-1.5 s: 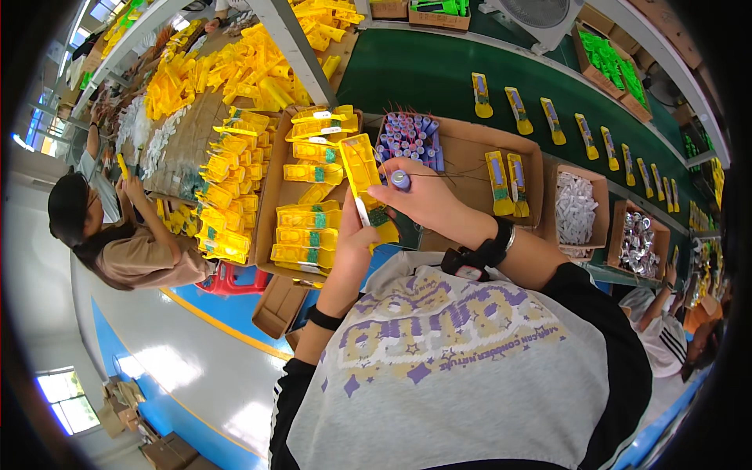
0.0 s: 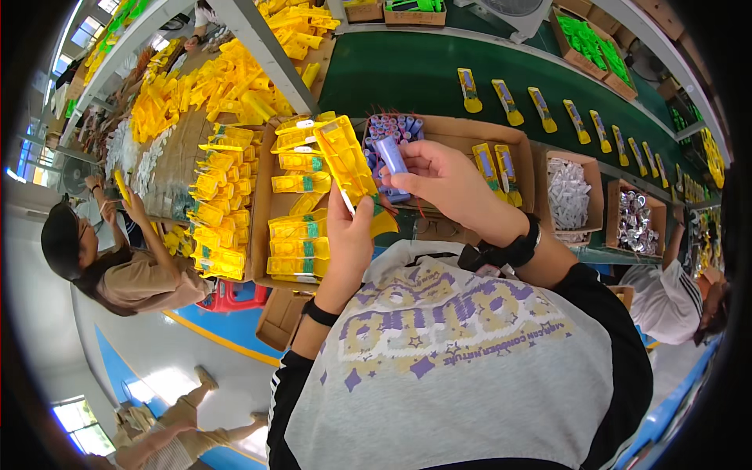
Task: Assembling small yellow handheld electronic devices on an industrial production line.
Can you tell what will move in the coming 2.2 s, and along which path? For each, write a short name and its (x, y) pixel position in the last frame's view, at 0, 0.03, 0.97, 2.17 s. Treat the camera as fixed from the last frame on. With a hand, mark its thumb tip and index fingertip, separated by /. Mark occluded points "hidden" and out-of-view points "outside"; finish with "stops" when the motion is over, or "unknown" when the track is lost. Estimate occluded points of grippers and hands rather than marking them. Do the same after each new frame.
yellow plastic device housing: (344, 159) (347, 159) (378, 161) (467, 162)
purple cylindrical battery with wires: (392, 159) (391, 161) (385, 167) (469, 164)
left hand: (369, 197)/(363, 173) (371, 197)/(365, 173) (397, 204)/(389, 173) (298, 174)/(303, 180)
right hand: (400, 177)/(389, 155) (398, 178)/(389, 159) (373, 168)/(372, 161) (425, 166)/(432, 157)

